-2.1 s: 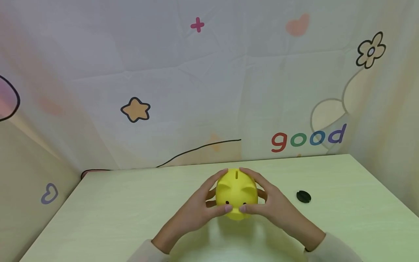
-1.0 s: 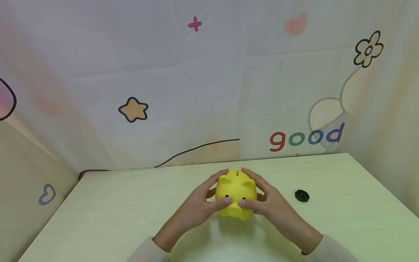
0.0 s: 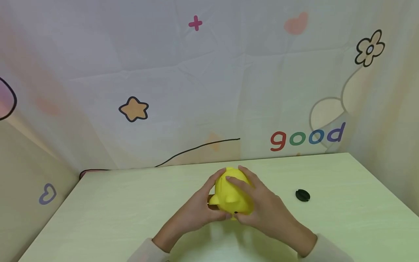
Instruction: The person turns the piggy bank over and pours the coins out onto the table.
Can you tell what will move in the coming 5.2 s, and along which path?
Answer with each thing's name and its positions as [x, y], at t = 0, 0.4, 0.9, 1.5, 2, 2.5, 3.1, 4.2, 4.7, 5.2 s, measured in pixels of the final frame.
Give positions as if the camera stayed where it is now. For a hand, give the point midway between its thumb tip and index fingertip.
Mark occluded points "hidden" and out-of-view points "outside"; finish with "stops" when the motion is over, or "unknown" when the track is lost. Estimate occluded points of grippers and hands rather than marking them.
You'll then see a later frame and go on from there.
left hand: [230, 187] [230, 176] [233, 174] [233, 179] [234, 186] [232, 184] [234, 170] [233, 181] stops
right hand: [232, 192] [241, 175] [247, 176] [244, 179] [234, 189] [236, 185] [247, 173] [238, 182] [232, 192] [234, 187]

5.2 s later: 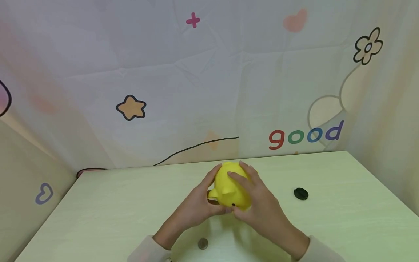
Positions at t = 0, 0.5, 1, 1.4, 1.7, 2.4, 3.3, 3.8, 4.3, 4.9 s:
left hand: [229, 181] [229, 173] [232, 175] [228, 181] [225, 183] [230, 176] [232, 179] [229, 182] [230, 178] [232, 172]
right hand: [232, 186] [243, 175] [242, 179] [237, 182] [233, 192] [243, 175] [240, 180] [235, 191] [239, 180] [250, 170]

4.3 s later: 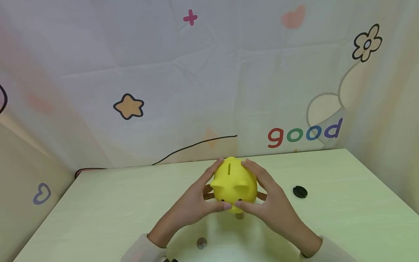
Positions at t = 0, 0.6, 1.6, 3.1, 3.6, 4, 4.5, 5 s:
right hand: [237, 179] [248, 169] [241, 175] [251, 169] [239, 174] [229, 189] [230, 185] [228, 176]

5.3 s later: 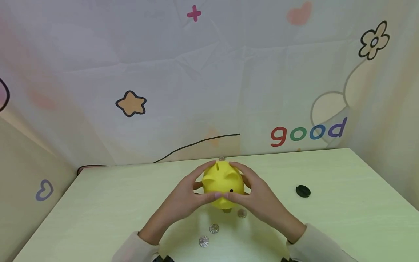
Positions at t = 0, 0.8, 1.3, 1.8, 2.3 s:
yellow piggy bank: [223, 185] [210, 175] [210, 171] [208, 170] [205, 170]
left hand: [221, 174] [207, 166] [206, 162] [205, 163] [202, 164]
right hand: [226, 174] [215, 165] [214, 162] [214, 162] [211, 163]

